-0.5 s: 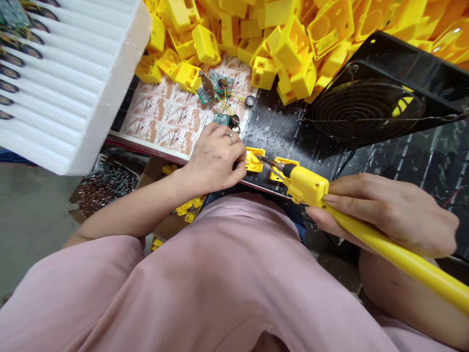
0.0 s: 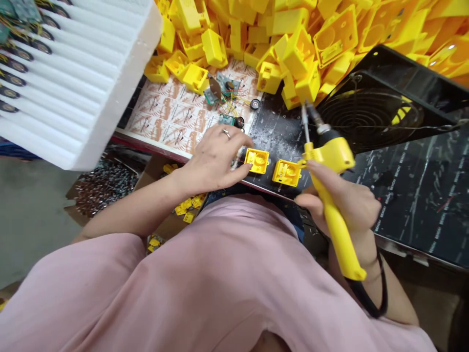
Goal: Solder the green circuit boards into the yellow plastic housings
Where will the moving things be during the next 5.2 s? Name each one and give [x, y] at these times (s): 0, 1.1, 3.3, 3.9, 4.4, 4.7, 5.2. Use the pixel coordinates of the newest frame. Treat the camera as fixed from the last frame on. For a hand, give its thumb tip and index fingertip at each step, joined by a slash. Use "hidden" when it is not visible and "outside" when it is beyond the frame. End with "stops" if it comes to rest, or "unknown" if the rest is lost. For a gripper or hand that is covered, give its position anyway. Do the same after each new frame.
yellow soldering gun: [331, 159] [316, 193] [334, 183] [340, 142] [310, 120] [280, 140] [321, 130]
yellow plastic housing: [256, 160] [257, 165] [258, 166] [258, 177] stops
yellow plastic housing: [287, 173] [287, 173] [287, 173] [291, 164] [265, 149] [270, 152] [270, 152]
green circuit board with wired buzzer: [228, 86] [228, 86] [228, 86] [228, 86] [228, 86] [228, 86] [241, 101]
green and brown circuit board: [213, 92] [213, 92] [213, 92] [213, 92] [213, 92] [209, 80] hidden
left hand: [245, 160]/[248, 146] [244, 156]/[242, 159] [246, 157]/[243, 159] [252, 176]/[257, 161] [232, 133]/[241, 123] [219, 121]/[227, 122] [249, 102]/[250, 99]
right hand: [298, 196]/[305, 168] [312, 209]/[332, 190] [310, 221]/[348, 178] [291, 178]/[298, 159] [269, 166]/[270, 143] [251, 180]/[253, 159] [280, 168]/[285, 144]

